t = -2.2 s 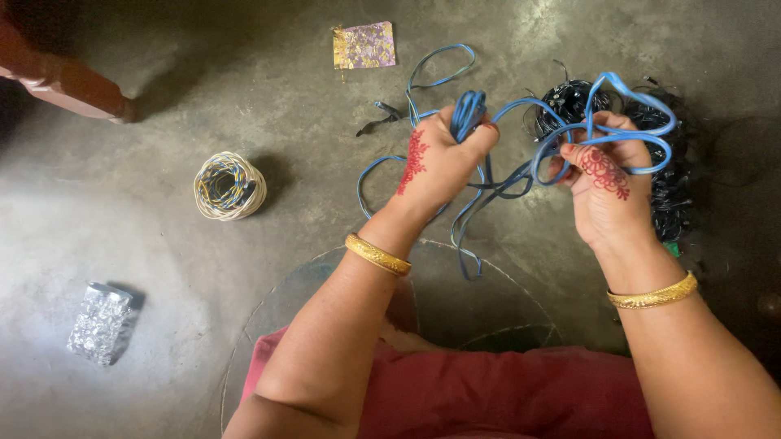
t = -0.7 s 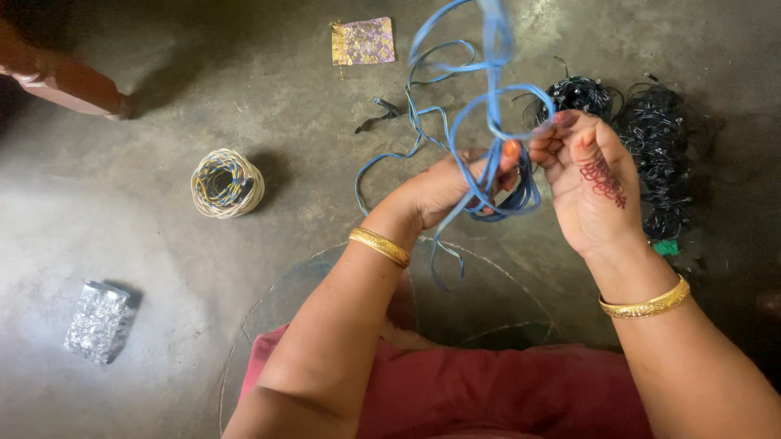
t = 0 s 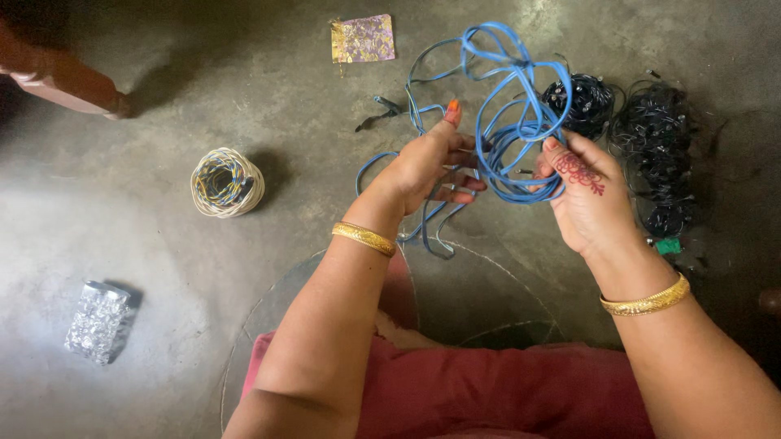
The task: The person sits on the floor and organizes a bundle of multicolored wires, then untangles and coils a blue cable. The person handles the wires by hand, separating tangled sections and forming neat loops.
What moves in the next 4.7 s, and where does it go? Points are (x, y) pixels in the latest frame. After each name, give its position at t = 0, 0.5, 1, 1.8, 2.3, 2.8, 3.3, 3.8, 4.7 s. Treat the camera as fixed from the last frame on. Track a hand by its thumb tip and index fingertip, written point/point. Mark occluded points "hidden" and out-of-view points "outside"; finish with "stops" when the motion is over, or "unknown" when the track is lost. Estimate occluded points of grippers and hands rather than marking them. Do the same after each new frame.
blue cable: (512, 140) (505, 145) (528, 146) (540, 144) (557, 127) (567, 106) (566, 107) (555, 117) (505, 171)
left hand: (460, 109)/(487, 152) (433, 99)/(440, 107) (479, 116)/(451, 132) (520, 173)/(509, 152) (461, 169)/(454, 137) (401, 103)/(390, 64) (393, 90)/(386, 99) (371, 87)/(371, 91) (506, 144)/(517, 86)
right hand: (550, 148)/(541, 144) (557, 137)/(555, 119) (593, 125)/(596, 100) (594, 123)/(599, 100) (681, 97)/(688, 76) (756, 112)/(736, 121) (773, 105)/(759, 120) (736, 99)/(724, 97) (515, 161)/(548, 102)

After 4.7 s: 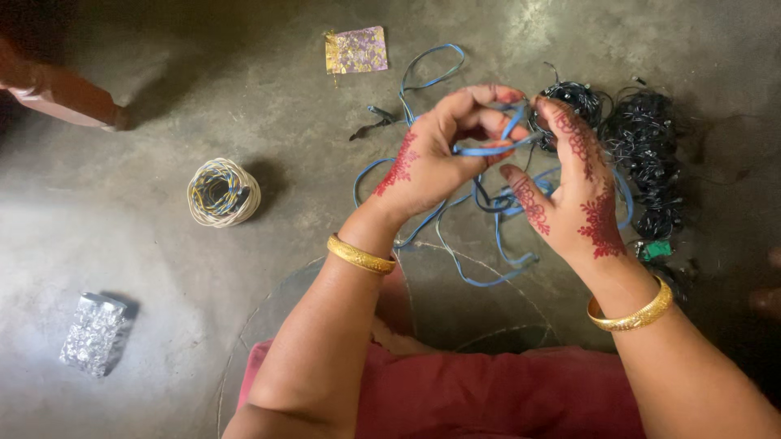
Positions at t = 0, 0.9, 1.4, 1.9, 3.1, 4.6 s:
blue cable: (500, 177) (522, 171) (512, 159) (477, 163) (501, 153) (484, 164)
left hand: (501, 150)/(511, 94) (479, 137)/(481, 125) (354, 83)/(358, 88) (374, 65)/(385, 70) (333, 84)/(346, 84) (251, 92)/(276, 96)
right hand: (510, 167)/(541, 109) (608, 112)/(586, 124) (682, 97)/(666, 105) (521, 161)/(540, 122) (669, 108)/(661, 108) outside/(772, 104)

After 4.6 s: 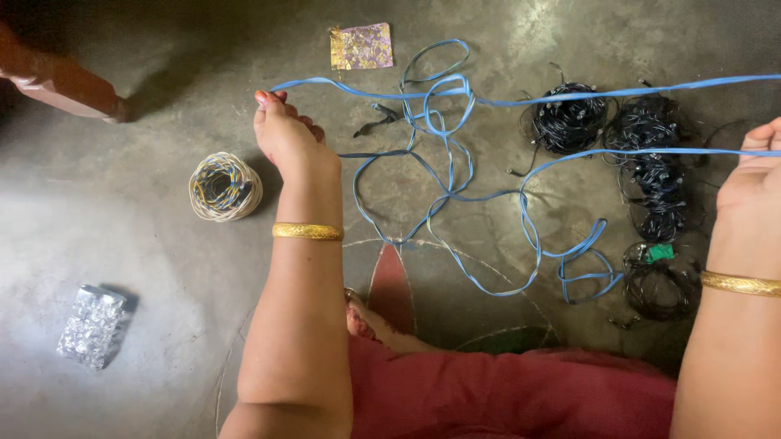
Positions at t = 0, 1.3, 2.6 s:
blue cable: (488, 165) (487, 193) (495, 191)
left hand: (257, 88)/(281, 93) (453, 120)/(463, 125) (483, 136)/(497, 117)
right hand: outside/(778, 110) (541, 143)/(533, 133) (592, 125)/(579, 132)

